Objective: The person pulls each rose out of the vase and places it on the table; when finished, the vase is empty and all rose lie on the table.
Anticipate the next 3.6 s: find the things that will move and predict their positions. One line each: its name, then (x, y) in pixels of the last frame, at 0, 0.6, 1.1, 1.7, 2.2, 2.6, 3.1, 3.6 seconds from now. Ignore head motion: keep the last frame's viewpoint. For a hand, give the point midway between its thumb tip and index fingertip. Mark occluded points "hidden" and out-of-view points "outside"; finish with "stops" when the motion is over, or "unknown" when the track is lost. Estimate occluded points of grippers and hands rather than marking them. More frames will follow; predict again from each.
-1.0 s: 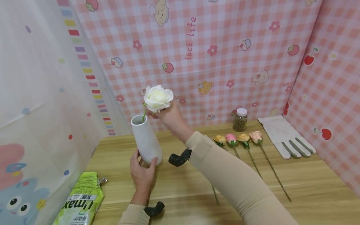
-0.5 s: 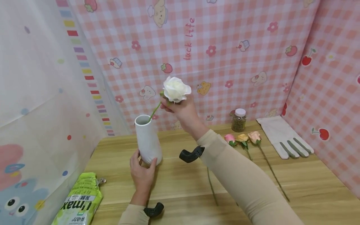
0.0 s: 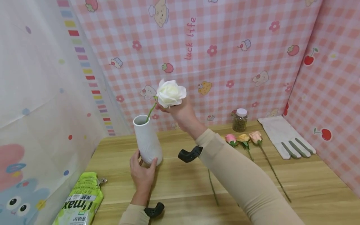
white rose with green stem: (170, 94) (171, 85) (197, 79) (227, 90) (206, 110) (188, 129) (194, 141) (188, 143)
right hand: (158, 99) (162, 94) (181, 88) (209, 96) (196, 120) (187, 141) (188, 151) (186, 153)

